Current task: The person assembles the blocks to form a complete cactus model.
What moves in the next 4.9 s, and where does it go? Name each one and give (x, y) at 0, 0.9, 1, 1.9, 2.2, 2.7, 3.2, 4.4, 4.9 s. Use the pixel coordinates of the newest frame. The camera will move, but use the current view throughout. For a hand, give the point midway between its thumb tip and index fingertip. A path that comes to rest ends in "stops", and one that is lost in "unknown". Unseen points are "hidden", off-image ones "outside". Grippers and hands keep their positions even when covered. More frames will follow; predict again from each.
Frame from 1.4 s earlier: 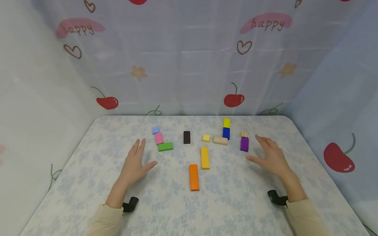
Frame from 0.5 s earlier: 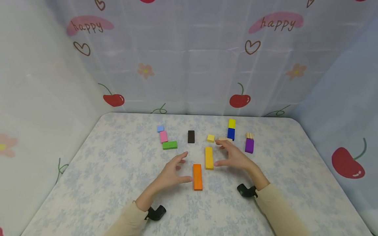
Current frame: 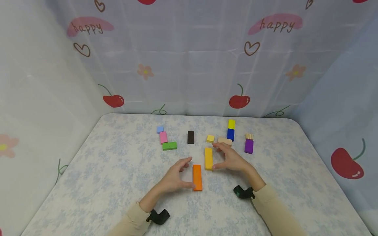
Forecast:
long orange block: (197, 178) (197, 178) (197, 178) (206, 195) stops
long golden yellow block: (209, 159) (209, 158) (209, 158) (207, 162) (206, 167) stops
left hand: (196, 171) (197, 177) (198, 178) (207, 194) (206, 195) (206, 195) (206, 196) (205, 185) (208, 186)
right hand: (213, 155) (212, 158) (212, 158) (210, 162) (209, 166) (208, 168) (207, 169) (208, 164) (213, 157)

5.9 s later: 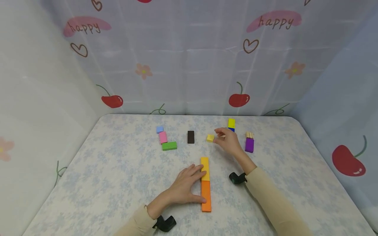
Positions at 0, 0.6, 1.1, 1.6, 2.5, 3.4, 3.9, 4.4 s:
small pale yellow square block: (210, 138) (210, 137) (210, 137) (209, 137) (206, 148) (204, 153) stops
right hand: (216, 135) (213, 135) (213, 137) (211, 136) (207, 148) (206, 153) (206, 152) (212, 149)

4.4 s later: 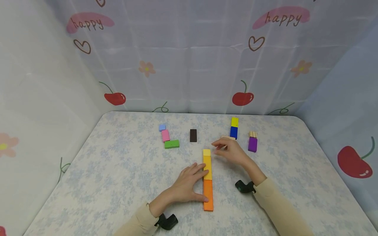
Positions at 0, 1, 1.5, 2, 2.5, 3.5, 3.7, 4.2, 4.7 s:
beige wooden block: (229, 138) (229, 138) (228, 140) (227, 140) (226, 144) (223, 159) (221, 160) stops
right hand: (215, 148) (236, 138) (235, 140) (233, 141) (233, 145) (230, 159) (229, 161) (226, 163) (226, 163)

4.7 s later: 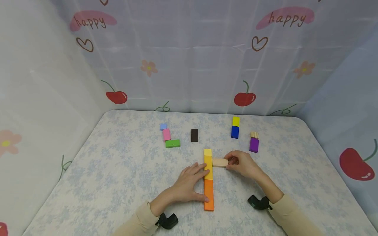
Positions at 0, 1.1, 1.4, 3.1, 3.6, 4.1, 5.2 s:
dark blue block: (235, 132) (235, 132) (235, 132) (233, 132) (233, 132) (232, 133) (229, 146)
right hand: (227, 163) (235, 146) (240, 131) (237, 131) (237, 132) (237, 133) (233, 146)

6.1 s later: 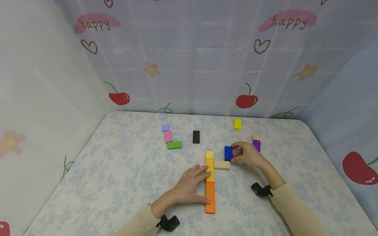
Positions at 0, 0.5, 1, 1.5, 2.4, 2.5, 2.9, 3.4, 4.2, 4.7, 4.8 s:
right hand: (232, 153) (232, 154) (231, 154) (231, 154) (241, 128) (242, 126) (243, 121) (241, 123) stops

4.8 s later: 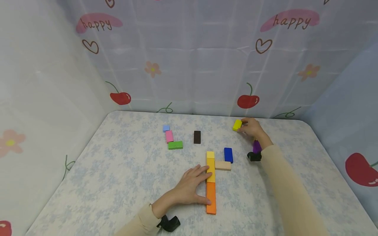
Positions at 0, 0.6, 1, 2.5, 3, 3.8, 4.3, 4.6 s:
short bright yellow block: (237, 125) (236, 127) (233, 132) (228, 141) stops
right hand: (241, 125) (240, 127) (236, 132) (231, 141) (231, 142) (231, 142) (231, 140) (233, 138)

